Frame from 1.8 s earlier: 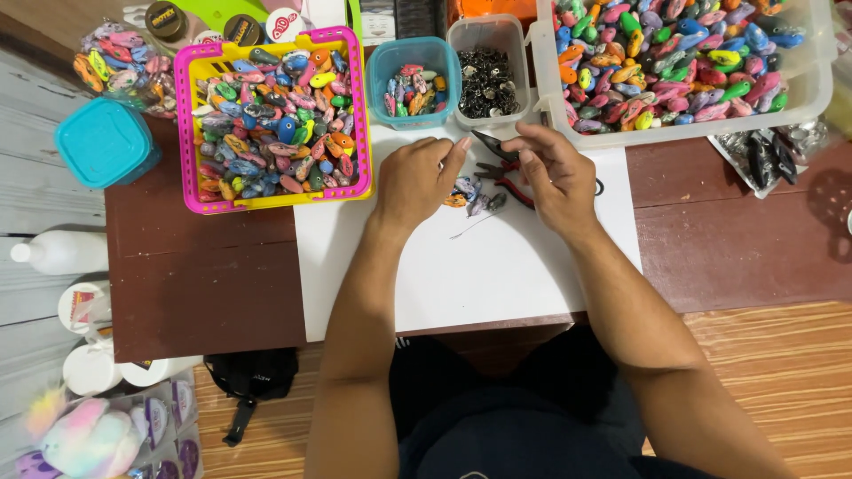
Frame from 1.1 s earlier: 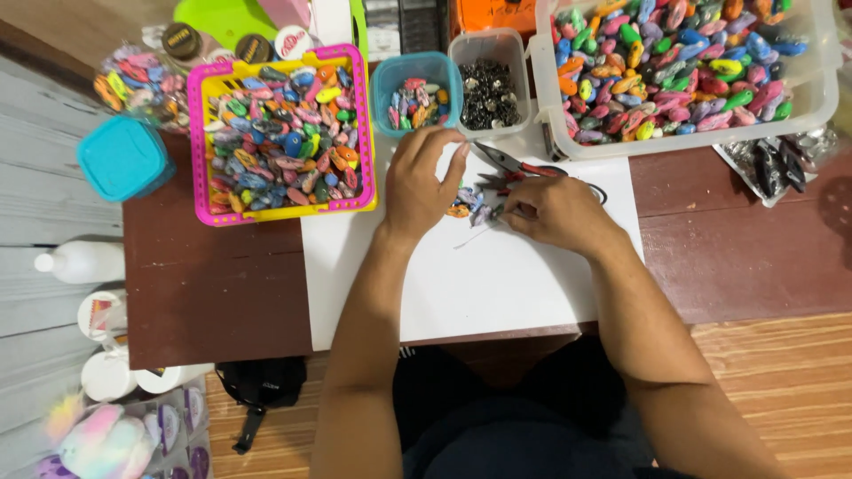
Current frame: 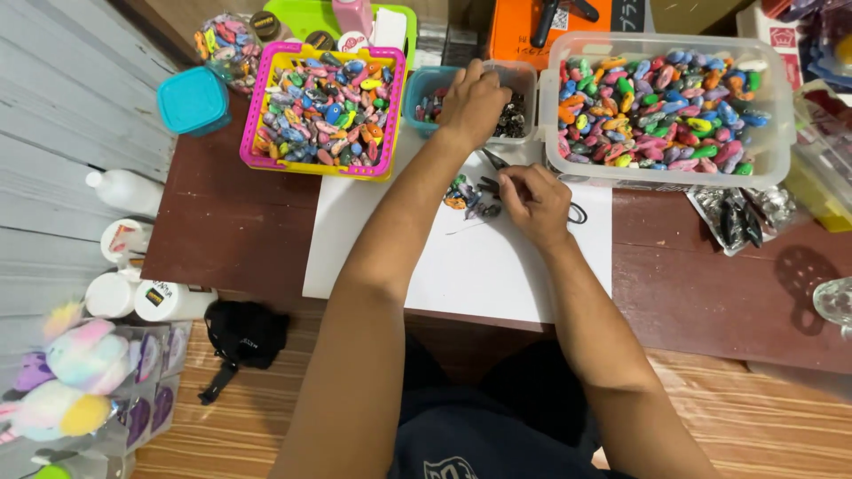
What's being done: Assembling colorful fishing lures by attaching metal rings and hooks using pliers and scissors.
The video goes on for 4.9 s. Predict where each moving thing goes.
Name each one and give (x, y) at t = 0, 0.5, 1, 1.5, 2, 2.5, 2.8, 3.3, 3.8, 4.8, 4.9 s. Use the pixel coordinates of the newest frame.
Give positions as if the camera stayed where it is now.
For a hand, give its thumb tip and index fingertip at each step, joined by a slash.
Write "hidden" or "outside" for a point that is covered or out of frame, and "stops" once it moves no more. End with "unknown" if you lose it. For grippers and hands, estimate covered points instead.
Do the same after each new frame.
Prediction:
left hand: (496, 102)/(499, 103) (527, 109)/(514, 108) (493, 123)/(498, 130) (496, 170)/(492, 169) (496, 170)/(497, 168) (491, 165)/(493, 166) (490, 167)/(493, 167) (488, 163)/(494, 167) (491, 161)/(497, 156) (471, 156)/(462, 140) (469, 157)/(461, 140)
right hand: (503, 174)/(503, 176) (503, 178)/(503, 176) (504, 167)/(517, 141) (495, 175)/(496, 161) (499, 173)/(496, 168) (501, 171)/(501, 163) (502, 172)/(499, 163) (504, 170)/(501, 162) (506, 168)/(506, 163) (502, 226)/(503, 218) (505, 227)/(501, 221)

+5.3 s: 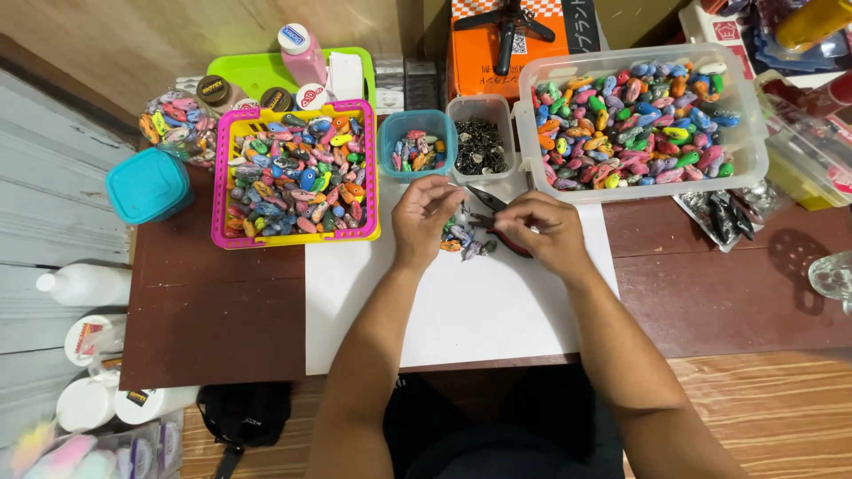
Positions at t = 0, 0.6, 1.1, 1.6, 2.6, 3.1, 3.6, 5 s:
left hand: (462, 197)/(448, 180) (478, 206)/(479, 196) (484, 210)/(474, 205) (480, 204)/(483, 191) (481, 209)/(484, 194) (490, 220)/(482, 197) (473, 207)/(476, 197) (476, 205)/(482, 211)
right hand: (495, 225)/(495, 219) (490, 213)/(489, 204) (505, 208)/(501, 203) (533, 211)/(516, 205) (509, 222)/(497, 216) (501, 211)/(488, 207) (498, 212)/(488, 199) (497, 213)/(495, 205)

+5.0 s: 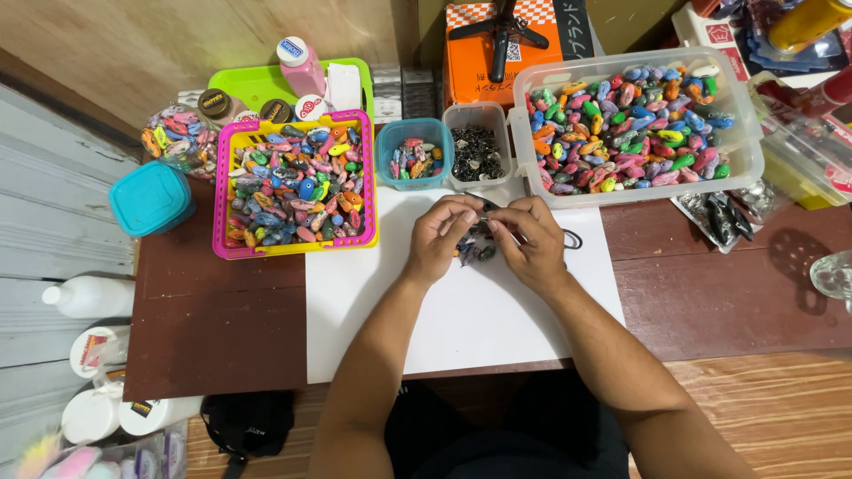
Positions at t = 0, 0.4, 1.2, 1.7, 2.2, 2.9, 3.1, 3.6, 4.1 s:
left hand: (471, 211)/(477, 217) (473, 221)/(478, 227) (484, 228)/(478, 219) (472, 215)/(465, 208) (463, 206)/(467, 198) (487, 223)/(488, 217) (478, 215)/(481, 204) stops
right hand: (492, 219)/(490, 212) (489, 225)/(487, 218) (490, 221)/(490, 212) (486, 219)/(485, 213) (511, 220)/(510, 214) (504, 212)/(499, 206) (513, 208)/(504, 202) (510, 207)/(497, 202) (506, 209)/(496, 204)

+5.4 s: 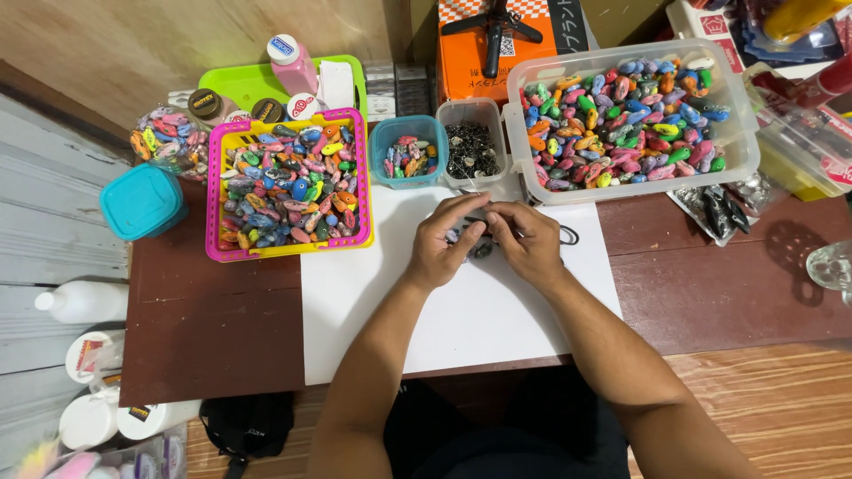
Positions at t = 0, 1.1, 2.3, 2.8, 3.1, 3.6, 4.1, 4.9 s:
left hand: (481, 224)/(486, 199) (461, 211)/(464, 183) (482, 197)/(471, 159) (480, 197)/(471, 161) (480, 198)/(473, 163) (481, 203)/(473, 166) (489, 202)/(489, 175) (494, 204)/(492, 186)
right hand: (490, 211)/(484, 209) (500, 208)/(499, 199) (584, 156)/(575, 145) (544, 165)/(552, 157) (539, 168)/(564, 147) (548, 154)/(563, 140) (521, 184)/(527, 176) (512, 184)/(512, 167)

